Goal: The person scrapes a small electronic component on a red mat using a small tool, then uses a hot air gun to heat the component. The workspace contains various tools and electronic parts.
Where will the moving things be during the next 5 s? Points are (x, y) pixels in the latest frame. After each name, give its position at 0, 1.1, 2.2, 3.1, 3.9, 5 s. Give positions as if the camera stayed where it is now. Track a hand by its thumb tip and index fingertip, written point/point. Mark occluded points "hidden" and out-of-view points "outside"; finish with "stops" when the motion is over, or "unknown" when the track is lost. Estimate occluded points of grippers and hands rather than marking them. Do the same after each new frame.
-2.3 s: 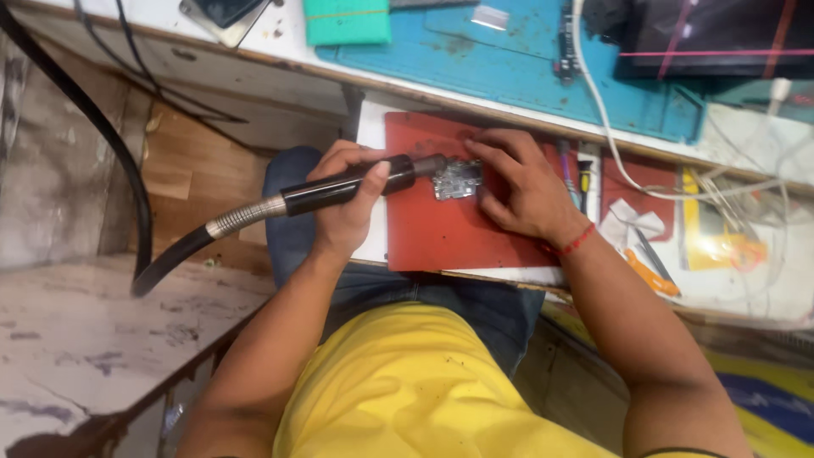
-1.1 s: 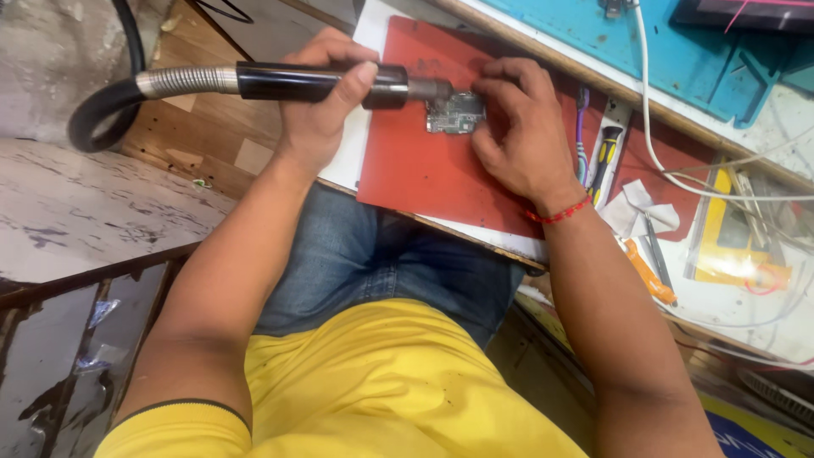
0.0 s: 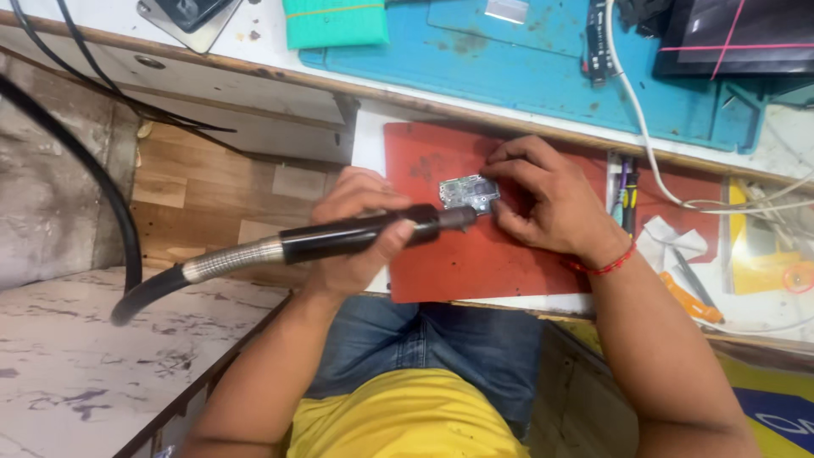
black hot air gun: (343, 237) (333, 241) (340, 236) (355, 248) (349, 242) (338, 246)
left hand: (405, 220)/(399, 203) (394, 222)/(386, 205) (404, 223)/(393, 201) (422, 244)/(412, 218) (418, 242)/(406, 210) (401, 240)/(392, 214)
right hand: (496, 207)/(486, 173) (503, 217)/(497, 183) (500, 226)/(493, 181) (500, 211)/(488, 178) (499, 217)/(491, 184) (509, 216)/(504, 187)

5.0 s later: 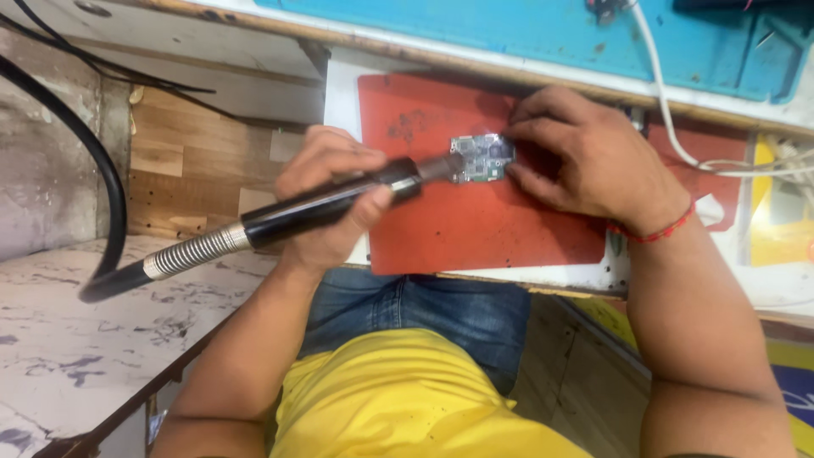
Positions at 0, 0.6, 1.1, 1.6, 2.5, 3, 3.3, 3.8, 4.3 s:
left hand: (389, 199)/(379, 169) (380, 181)/(371, 158) (388, 194)/(378, 170) (397, 206)/(383, 177) (408, 194)/(391, 159) (393, 188)/(382, 159) (398, 200)/(389, 170) (396, 193)/(386, 159) (399, 190)/(380, 155)

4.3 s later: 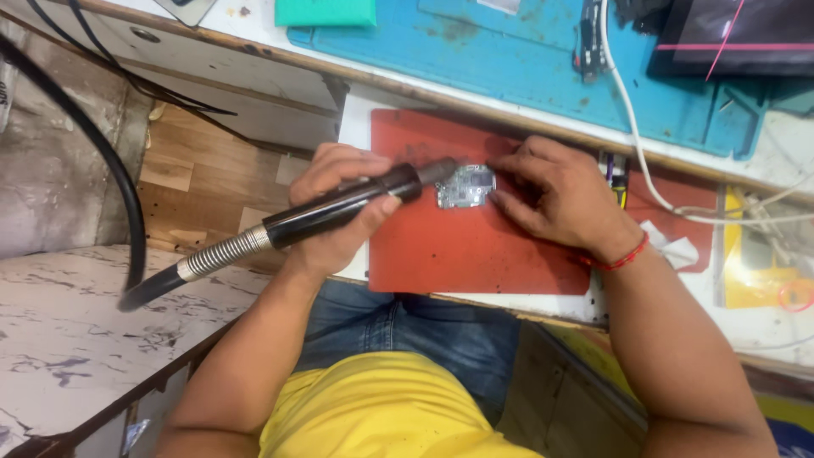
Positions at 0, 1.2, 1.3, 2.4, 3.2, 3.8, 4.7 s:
black hot air gun: (328, 211) (320, 216) (335, 236) (326, 222) (333, 225) (319, 196) (326, 219)
left hand: (401, 209)/(386, 177) (394, 210)/(382, 185) (406, 230)/(396, 198) (391, 207)/(382, 184) (397, 210)/(389, 180) (381, 194)/(373, 174) (387, 204)/(384, 182)

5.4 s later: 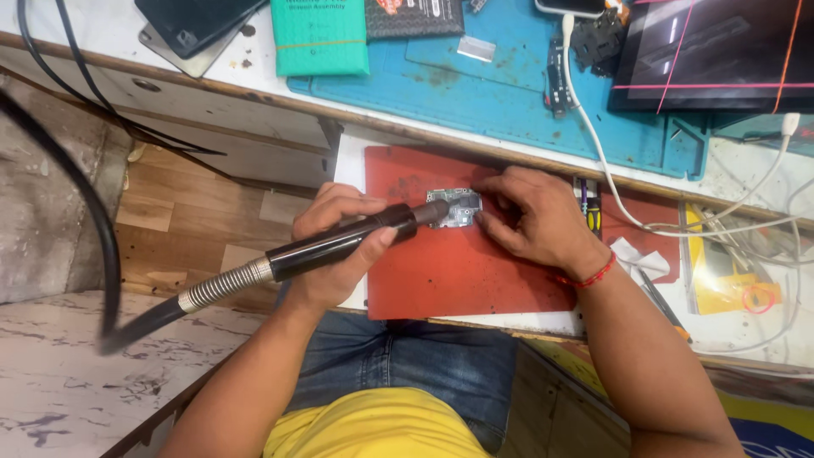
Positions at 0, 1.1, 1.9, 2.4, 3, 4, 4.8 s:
black hot air gun: (329, 246) (340, 256) (334, 251) (323, 244) (329, 258) (338, 266) (325, 262)
left hand: (399, 241)/(385, 218) (401, 247)/(388, 219) (398, 243)/(387, 214) (390, 237)/(377, 215) (394, 244)/(383, 219) (402, 263)/(394, 237) (393, 255)/(382, 225)
right hand: (485, 215)/(480, 190) (484, 221)/(478, 195) (484, 219)/(475, 193) (479, 221)/(475, 193) (482, 222)/(477, 195) (492, 213)/(484, 187) (510, 209)/(516, 180)

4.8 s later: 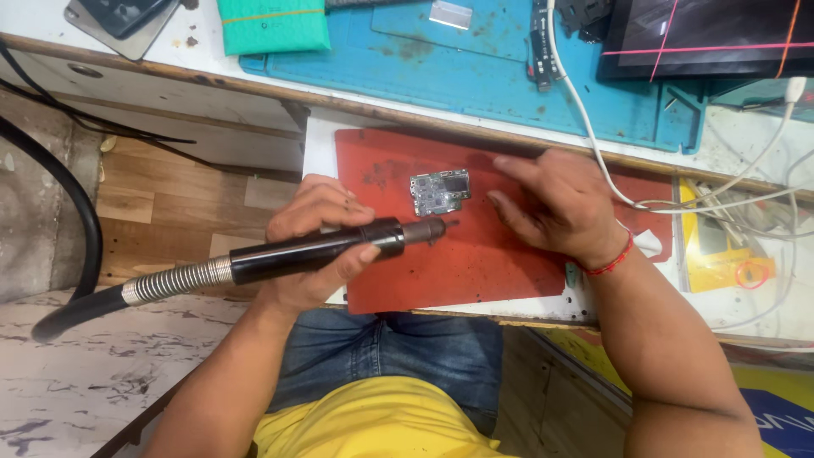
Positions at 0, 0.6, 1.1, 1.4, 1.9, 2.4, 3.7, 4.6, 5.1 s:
black hot air gun: (303, 254) (302, 235) (315, 244) (301, 226) (321, 249) (328, 258) (311, 244) (317, 254) (317, 263)
left hand: (374, 244)/(362, 214) (373, 229)/(361, 202) (388, 243)/(374, 208) (370, 224)/(356, 193) (391, 244)/(377, 209) (396, 261)/(387, 222) (379, 238)/(364, 207) (383, 245)/(369, 213) (379, 248)/(366, 212)
right hand: (500, 192)/(504, 161) (478, 209)/(466, 168) (476, 207)/(466, 173) (475, 204)/(469, 169) (475, 208)/(468, 177) (475, 211)/(466, 179) (482, 203)/(467, 176) (477, 202)/(466, 176) (475, 205)/(460, 174)

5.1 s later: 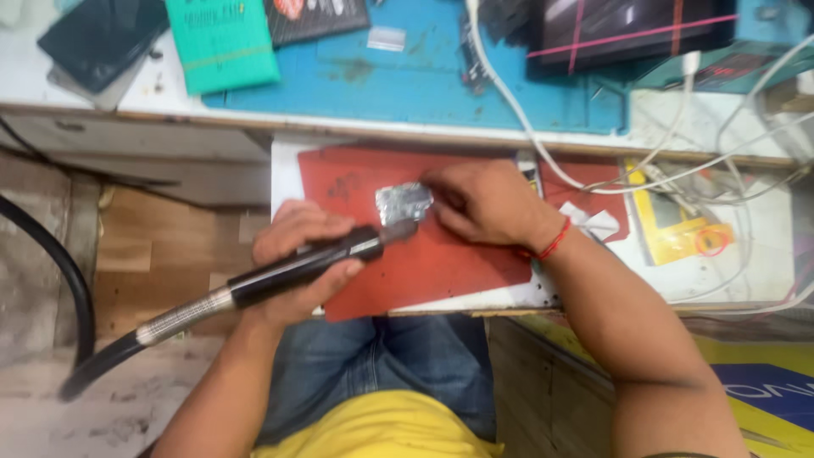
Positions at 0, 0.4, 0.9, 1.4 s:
black hot air gun: (295, 270) (278, 252) (273, 239) (279, 244)
left hand: (353, 250)/(337, 218) (338, 238)/(322, 210) (341, 227)/(324, 198) (345, 235)/(327, 206)

